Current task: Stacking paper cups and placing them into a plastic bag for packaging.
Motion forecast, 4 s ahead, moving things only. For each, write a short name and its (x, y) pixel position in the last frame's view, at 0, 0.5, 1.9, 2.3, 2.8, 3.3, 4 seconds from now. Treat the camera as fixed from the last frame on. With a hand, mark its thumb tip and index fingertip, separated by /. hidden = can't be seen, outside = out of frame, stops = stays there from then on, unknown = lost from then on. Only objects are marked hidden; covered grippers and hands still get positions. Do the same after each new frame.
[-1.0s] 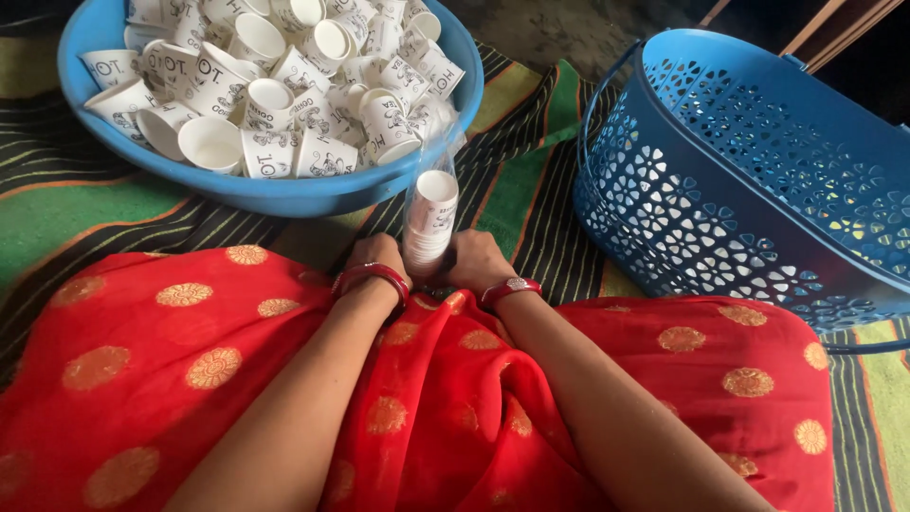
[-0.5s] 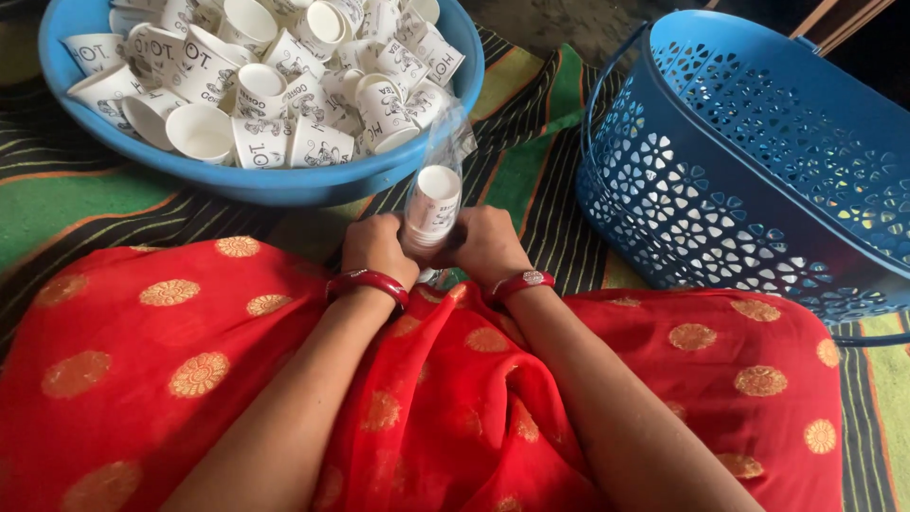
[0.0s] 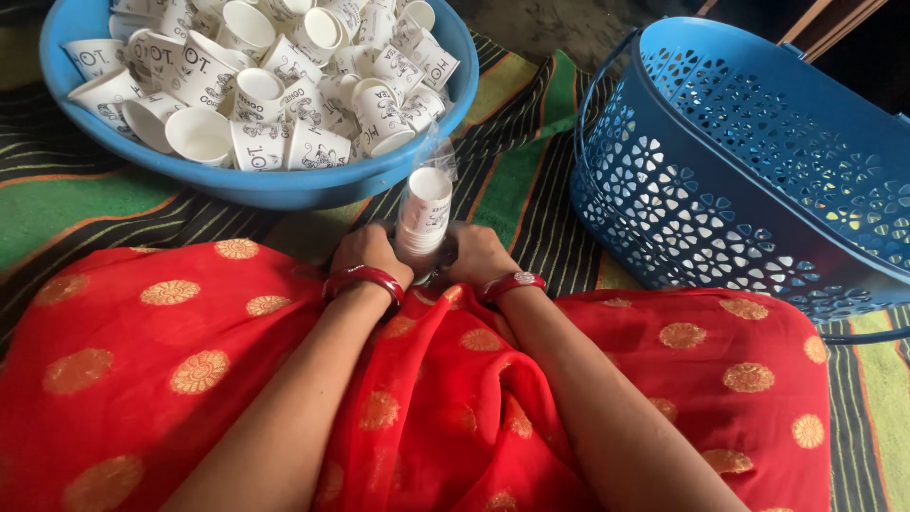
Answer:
stack of paper cups in a clear plastic sleeve: (424, 218) (422, 214) (387, 185) (373, 182) (419, 176) (448, 219) (433, 222)
left hand: (397, 263)/(387, 235) (412, 256)/(405, 227) (436, 223)/(398, 197) (427, 194)/(387, 171) (436, 179)/(465, 226) (440, 171)/(424, 125) (432, 170)/(422, 163)
right hand: (435, 275)/(445, 250) (429, 259)/(426, 233) (437, 222)/(423, 204) (462, 179)/(435, 205) (524, 111)/(499, 133) (449, 163)/(450, 142) (442, 141)/(464, 112)

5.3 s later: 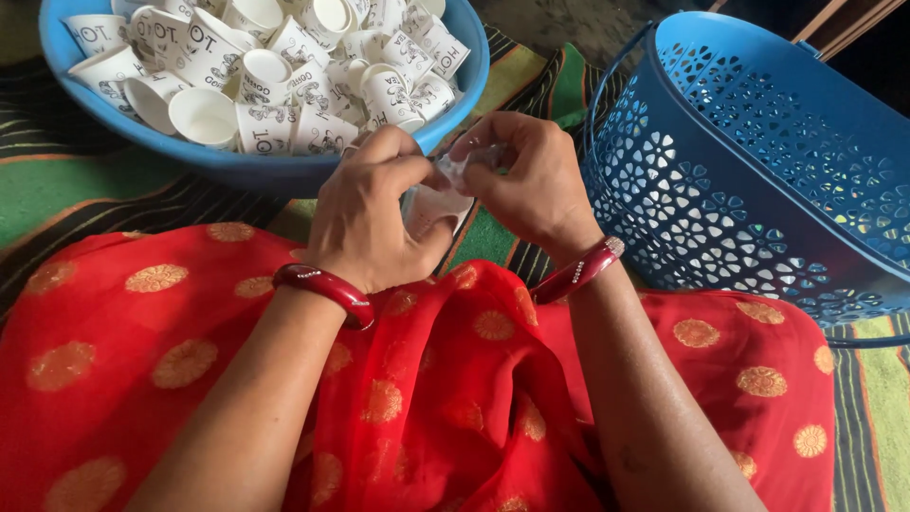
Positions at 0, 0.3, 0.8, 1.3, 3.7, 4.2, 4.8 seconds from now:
stack of paper cups in a clear plastic sleeve: (435, 213) (433, 223) (435, 228) (438, 226) (513, 160) (569, 243) (578, 288)
left hand: (442, 209)/(433, 188) (451, 231)/(418, 197) (423, 210)/(417, 182) (449, 210)/(429, 172) (492, 104)/(437, 112) (565, 194)/(541, 183) (557, 215)/(520, 172)
right hand: (463, 167)/(466, 155) (439, 184)/(461, 176) (439, 208)/(437, 167) (452, 176)/(479, 135) outside (660, 327)/(690, 207) (555, 336)/(558, 139)

